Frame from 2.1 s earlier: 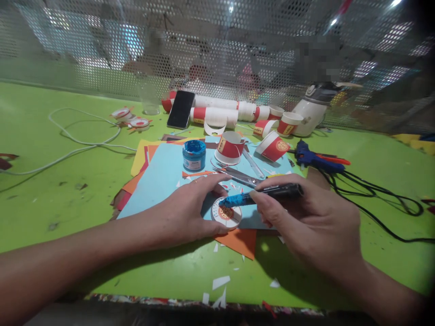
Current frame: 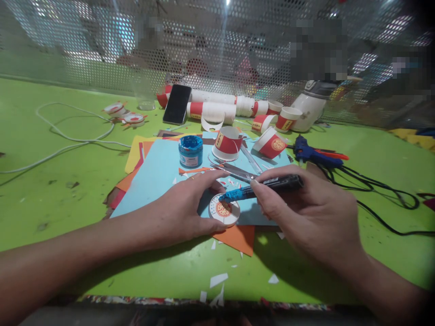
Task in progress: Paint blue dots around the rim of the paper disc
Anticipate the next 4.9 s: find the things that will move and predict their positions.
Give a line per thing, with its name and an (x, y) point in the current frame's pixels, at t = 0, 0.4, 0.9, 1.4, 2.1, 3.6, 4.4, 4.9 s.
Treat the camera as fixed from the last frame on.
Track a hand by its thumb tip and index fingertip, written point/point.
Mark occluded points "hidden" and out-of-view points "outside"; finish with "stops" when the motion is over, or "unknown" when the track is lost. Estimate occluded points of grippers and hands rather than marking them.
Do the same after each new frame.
black marker pen with blue paint-covered tip: (261, 189) (259, 188) (276, 181) (266, 186) (262, 187) (261, 190) (260, 190) (282, 181)
right hand: (255, 184)/(258, 189) (254, 183)/(256, 186) (269, 175)/(272, 185) (260, 181)/(267, 191) (256, 184)/(260, 190) (255, 185)/(259, 190) (251, 186)/(258, 195) (274, 174)/(278, 185)

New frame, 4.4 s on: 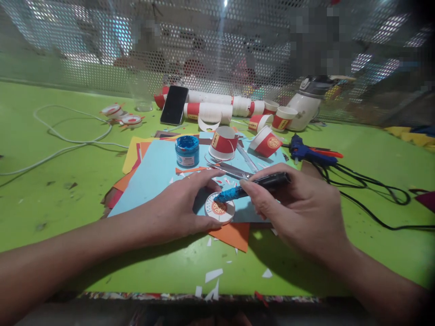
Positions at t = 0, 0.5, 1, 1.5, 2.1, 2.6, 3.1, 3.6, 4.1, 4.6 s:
black marker pen with blue paint-covered tip: (252, 187) (272, 178) (256, 185) (253, 186) (256, 186) (280, 175) (279, 169) (275, 144) (199, 130) (198, 110)
left hand: (220, 221)/(225, 174) (221, 221)/(224, 174) (223, 221)/(224, 175) (219, 222)/(223, 175) (221, 223)/(225, 171) (222, 223)/(224, 170) (221, 230)/(224, 172) (218, 230)/(222, 174) (217, 227)/(222, 196) (217, 226)/(223, 197)
right hand: (244, 184)/(251, 192) (265, 171)/(269, 182) (248, 179)/(256, 189) (245, 182)/(253, 189) (251, 179)/(256, 186) (281, 160)/(279, 169) (286, 159)/(281, 165) (294, 134)/(277, 141) (186, 127)/(197, 136) (191, 100)/(212, 117)

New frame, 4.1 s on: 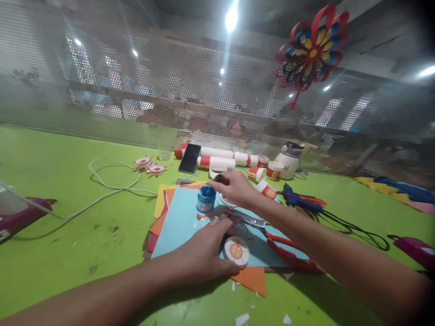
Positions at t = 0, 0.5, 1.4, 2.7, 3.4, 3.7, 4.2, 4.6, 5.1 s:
black marker pen with blue paint-covered tip: (217, 184) (223, 175) (269, 212) (260, 232) stops
left hand: (238, 271)/(238, 240) (239, 270)/(240, 241) (239, 268)/(237, 229) (239, 268)/(239, 220) (239, 267)/(239, 220) (240, 266)/(240, 224) stops
right hand: (209, 181)/(216, 187) (219, 169)/(232, 180) (275, 190)/(278, 206) (256, 232)/(258, 231) (255, 233)/(256, 232) (255, 232)/(256, 231) stops

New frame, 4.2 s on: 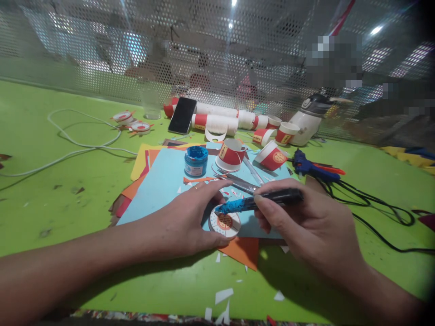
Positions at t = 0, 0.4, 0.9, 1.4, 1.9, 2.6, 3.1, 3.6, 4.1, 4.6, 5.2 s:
black marker pen with blue paint-covered tip: (258, 202) (261, 201) (259, 201) (259, 201) (257, 201) (274, 195) (261, 201) (259, 201) (259, 202) (278, 196) (263, 202)
left hand: (228, 237)/(235, 191) (229, 236)/(237, 195) (228, 237)/(235, 192) (228, 236)/(237, 192) (228, 237)/(238, 194) (228, 238)/(237, 192) (228, 236)/(239, 201) (227, 237)/(241, 195) (228, 236)/(241, 196) (229, 237)/(237, 198) (229, 237)/(237, 199)
right hand: (257, 200)/(257, 200) (258, 198)/(260, 200) (255, 199)/(257, 199) (256, 200)/(256, 198) (254, 200)/(254, 198) (269, 194)/(269, 196) (256, 198)/(258, 200) (256, 200)/(258, 202) (254, 199)/(257, 203) (268, 195)/(270, 199) (258, 199)/(259, 202)

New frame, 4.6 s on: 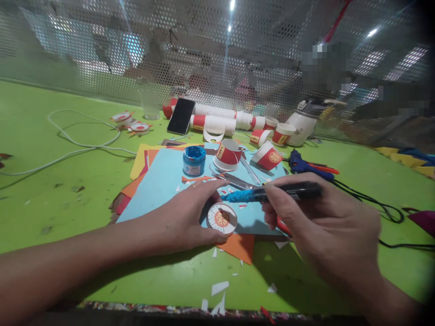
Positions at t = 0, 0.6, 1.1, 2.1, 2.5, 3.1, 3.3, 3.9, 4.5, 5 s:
black marker pen with blue paint-covered tip: (270, 193) (257, 198) (256, 199) (268, 198) (263, 200) (254, 200) (253, 200) (253, 200) (259, 198) (255, 199)
left hand: (225, 233)/(233, 196) (225, 234)/(234, 197) (225, 234)/(235, 197) (224, 233)/(226, 178) (224, 235)/(225, 180) (223, 234)/(231, 182) (224, 234)/(232, 182) (222, 233)/(232, 182) (224, 233)/(228, 180) (223, 233)/(231, 183)
right hand: (261, 192)/(263, 196) (252, 196)/(253, 199) (251, 197)/(253, 200) (261, 195)/(263, 199) (258, 192)/(262, 201) (252, 194)/(254, 202) (250, 194)/(252, 201) (248, 196)/(251, 202) (255, 193)/(256, 198) (251, 192)/(253, 198)

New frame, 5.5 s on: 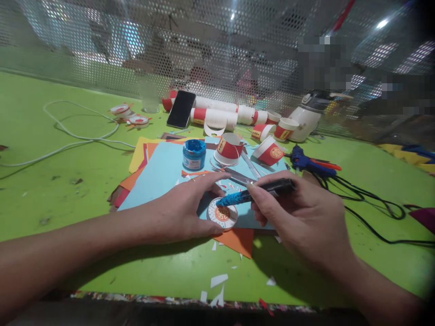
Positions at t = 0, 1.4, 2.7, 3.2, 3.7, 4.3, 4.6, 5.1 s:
black marker pen with blue paint-covered tip: (256, 194) (258, 191) (260, 192) (257, 192) (256, 193) (276, 186) (262, 191) (257, 192)
right hand: (250, 188)/(253, 193) (251, 184)/(256, 193) (252, 186)/(258, 196) (249, 188)/(257, 197) (247, 187)/(256, 197) (266, 179)/(271, 190) (257, 184)/(261, 192) (251, 186)/(256, 194)

